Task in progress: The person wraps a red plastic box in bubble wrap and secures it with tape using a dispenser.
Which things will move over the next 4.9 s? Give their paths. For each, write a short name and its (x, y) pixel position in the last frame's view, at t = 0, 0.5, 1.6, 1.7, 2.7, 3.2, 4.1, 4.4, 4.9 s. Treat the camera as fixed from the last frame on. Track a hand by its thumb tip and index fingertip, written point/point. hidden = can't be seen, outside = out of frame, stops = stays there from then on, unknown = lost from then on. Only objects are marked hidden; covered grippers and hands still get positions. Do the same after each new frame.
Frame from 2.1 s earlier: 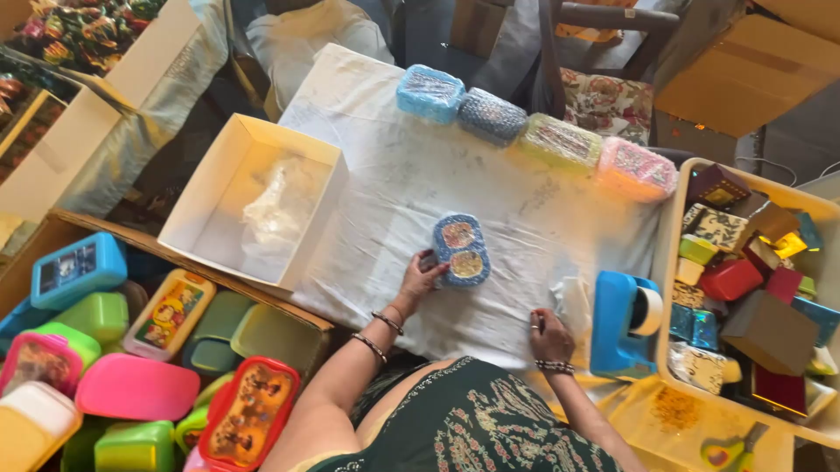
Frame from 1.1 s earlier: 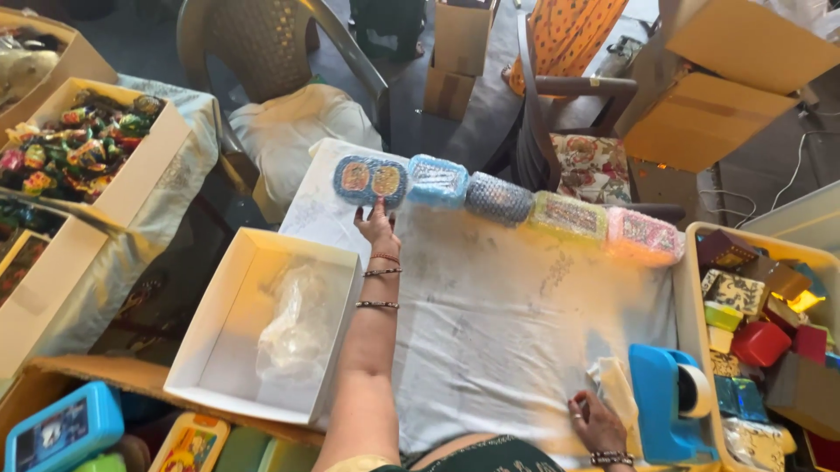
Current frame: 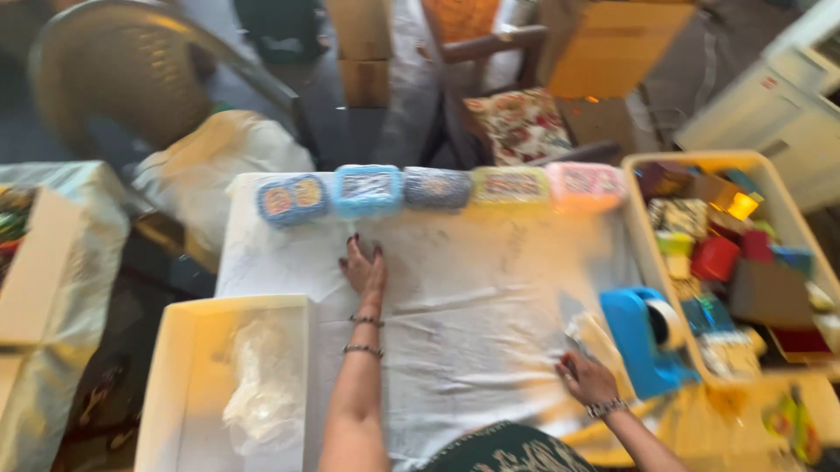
left hand: (378, 245)/(355, 233) (446, 315)/(435, 295) (474, 351)/(459, 329) (478, 354)/(461, 333) (488, 379)/(472, 358) (478, 392)/(459, 364) (473, 416)/(461, 380) (469, 419)/(462, 382) (480, 452)/(483, 415)
right hand: (556, 366)/(563, 363) (587, 365)/(592, 360) (731, 384)/(728, 370) (731, 383)/(727, 371) (675, 387)/(670, 384) outside (567, 368)/(569, 342) (524, 434)/(531, 391) (540, 395)/(545, 371)

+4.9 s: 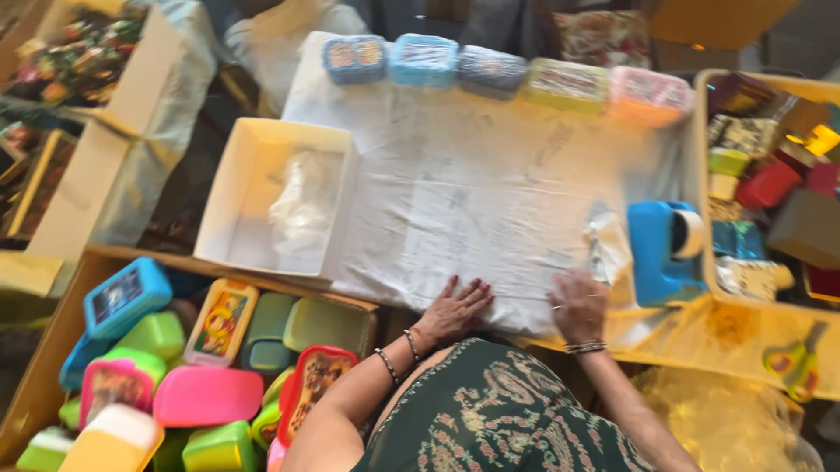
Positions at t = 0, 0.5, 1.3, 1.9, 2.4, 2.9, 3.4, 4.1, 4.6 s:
red plastic box with cartoon lid: (312, 391) (312, 391) (312, 391) (312, 391) (312, 391) (308, 371) (489, 244) (498, 214) (498, 214)
left hand: (481, 322)/(491, 294) (474, 302)/(483, 291) (550, 282)/(552, 270) unknown
right hand: (549, 293)/(559, 273) (588, 267)/(599, 247) (588, 255)/(595, 241) (591, 251)/(599, 240) (582, 249)/(600, 210) (584, 257)/(598, 230) (583, 266)/(596, 243) (580, 264)/(592, 240) (577, 256)/(589, 231)

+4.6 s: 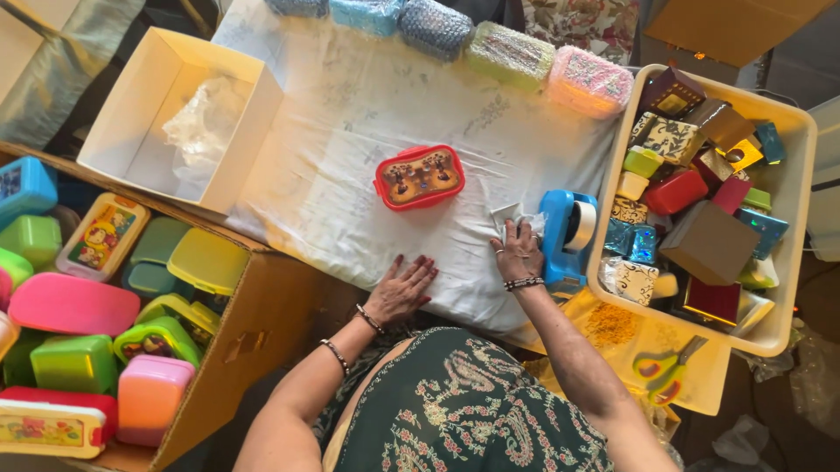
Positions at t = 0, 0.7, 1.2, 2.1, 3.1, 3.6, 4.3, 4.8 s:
left hand: (430, 297)/(436, 267) (433, 271)/(437, 265) (430, 273)/(428, 273) (387, 245)/(383, 243) (391, 282)/(386, 280) (389, 272)/(383, 273) (400, 260)/(403, 264) (389, 254)/(393, 260)
right hand: (491, 242)/(508, 220) (493, 242)/(509, 220) (452, 290)/(448, 286) (447, 289)/(446, 288) (450, 290)/(454, 289) (451, 291)/(456, 288) (383, 257)/(385, 253) (385, 255)/(386, 249)

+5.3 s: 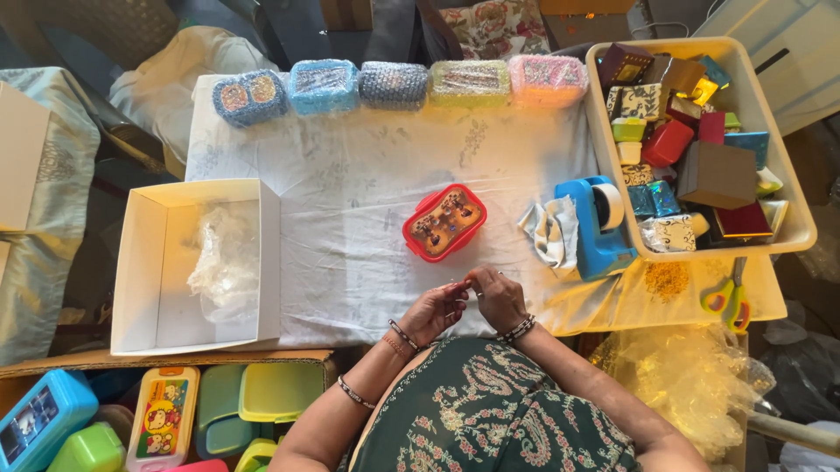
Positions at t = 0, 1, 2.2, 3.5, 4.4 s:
red plastic box with cartoon lid: (444, 222) (444, 222) (470, 253) (470, 262) (474, 255)
white wiping cloth: (550, 233) (559, 217) (464, 238) (478, 226) (476, 230)
left hand: (452, 284)/(465, 285) (432, 254)/(407, 229) (454, 286)/(423, 236) (447, 265)/(441, 244) (451, 267)/(443, 246)
right hand: (471, 278)/(472, 276) (519, 221)/(525, 201) (445, 264)/(441, 236) (456, 260)/(453, 234) (457, 265)/(458, 234)

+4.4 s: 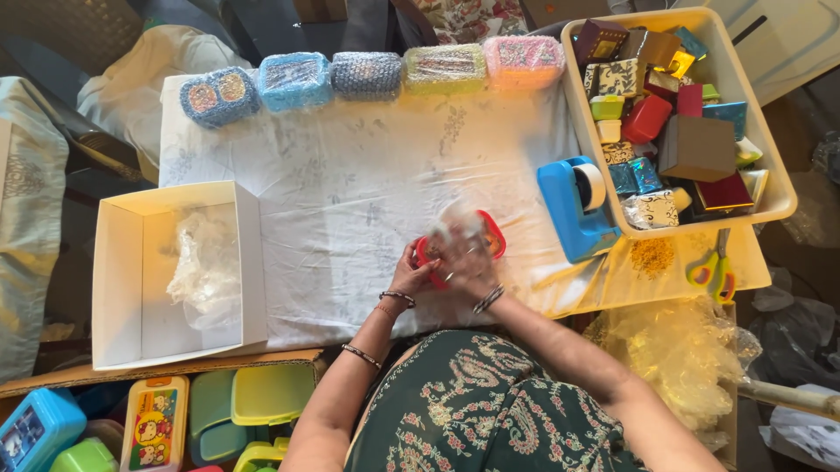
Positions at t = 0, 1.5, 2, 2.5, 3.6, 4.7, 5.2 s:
white wiping cloth: (458, 224) (484, 208) (486, 207) (494, 213) (493, 210) (495, 216) (509, 200)
right hand: (441, 261)/(439, 229) (465, 241)/(469, 210) (462, 243)/(467, 209) (467, 251)/(469, 217) (464, 246)/(471, 212) (473, 246)/(474, 218) (513, 208)/(512, 195)

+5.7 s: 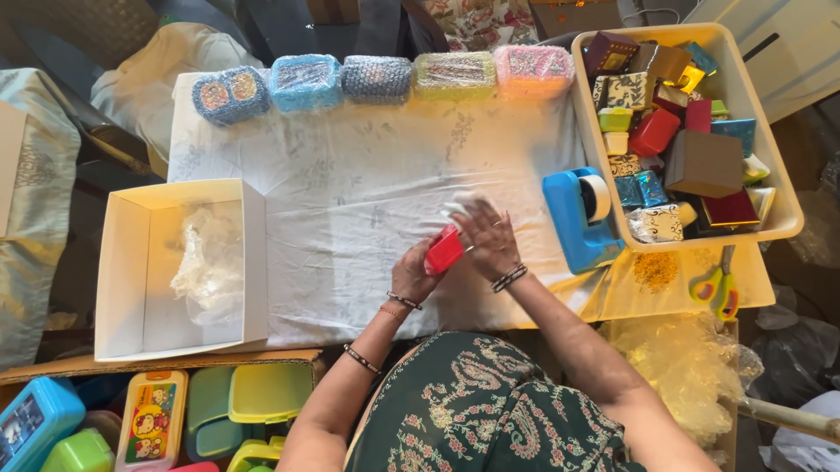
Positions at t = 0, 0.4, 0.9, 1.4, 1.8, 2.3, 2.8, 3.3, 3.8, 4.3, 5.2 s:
red plastic box with cartoon lid: (448, 246) (458, 247) (461, 250) (449, 240) (465, 256) (448, 253) stops
white wiping cloth: (457, 210) (458, 225) (479, 217) (485, 221) (485, 221) (463, 217) (469, 208) (472, 204) (473, 213) (431, 240) (449, 230)
left hand: (448, 264)/(436, 236) (445, 270)/(434, 242) (442, 270)/(441, 243) (427, 268)/(429, 247) (436, 253)/(414, 230) (432, 259)/(421, 249) (437, 265)/(428, 252) (435, 266)/(427, 251) stops
right hand: (463, 236)/(450, 215) (449, 244)/(444, 232) (487, 213)/(478, 216) (492, 208)/(481, 205) (480, 220)/(477, 207) (450, 242)/(455, 220) (458, 237)/(461, 204) (466, 230)/(473, 200) (475, 237)/(476, 208) (445, 257)/(441, 234) (445, 255)/(446, 223)

